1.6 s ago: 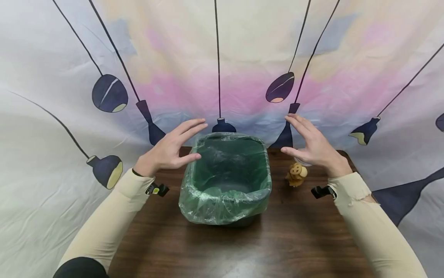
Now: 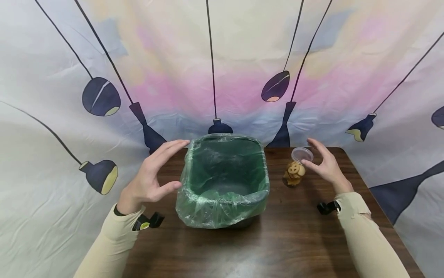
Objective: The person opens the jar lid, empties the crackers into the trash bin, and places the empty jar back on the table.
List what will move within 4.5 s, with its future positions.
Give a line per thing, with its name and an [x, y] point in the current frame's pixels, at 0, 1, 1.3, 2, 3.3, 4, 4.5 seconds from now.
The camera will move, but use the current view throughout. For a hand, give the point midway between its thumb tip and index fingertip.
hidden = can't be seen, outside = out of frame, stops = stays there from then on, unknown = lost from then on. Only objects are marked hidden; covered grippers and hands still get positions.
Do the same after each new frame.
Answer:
left hand: [178, 162] [177, 172] [180, 176] [194, 183] [221, 184] [233, 187] [246, 193]
right hand: [301, 150] [301, 158] [301, 158] [297, 161] [296, 163] [298, 166] [299, 167]

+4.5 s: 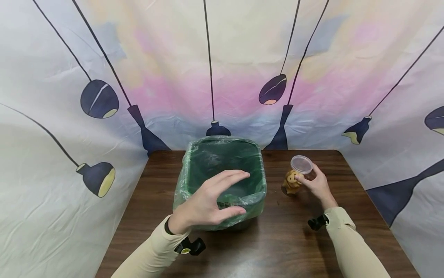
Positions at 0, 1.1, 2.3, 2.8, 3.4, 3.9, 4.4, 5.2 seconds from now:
clear plastic cracker jar: [295, 178] [296, 178] [295, 179] [295, 181] [295, 181] [295, 182] [295, 184] [299, 189]
round translucent jar lid: [302, 164] [302, 165] [302, 165] [302, 168] [303, 169] [303, 171] [303, 172] [307, 177]
left hand: [243, 195] [282, 231] [296, 224] [295, 219] [296, 210] [297, 204] stops
right hand: [296, 169] [296, 170] [296, 173] [296, 175] [296, 175] [297, 177] [297, 178] [300, 184]

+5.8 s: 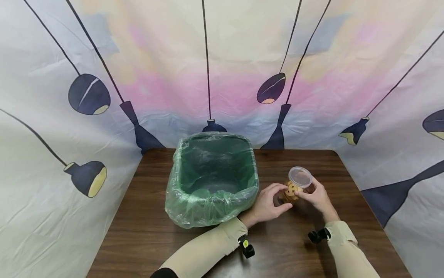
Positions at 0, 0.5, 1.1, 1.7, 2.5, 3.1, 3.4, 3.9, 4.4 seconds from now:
clear plastic cracker jar: [293, 188] [293, 190] [293, 191] [293, 192] [291, 195] stops
round translucent jar lid: [300, 177] [301, 179] [300, 179] [300, 181] [298, 183] [297, 183] [296, 183] stops
left hand: [285, 197] [284, 196] [288, 191] stops
right hand: [293, 183] [293, 185] [293, 186] [293, 187] [292, 190] [291, 190] [291, 190] [289, 192] [289, 193]

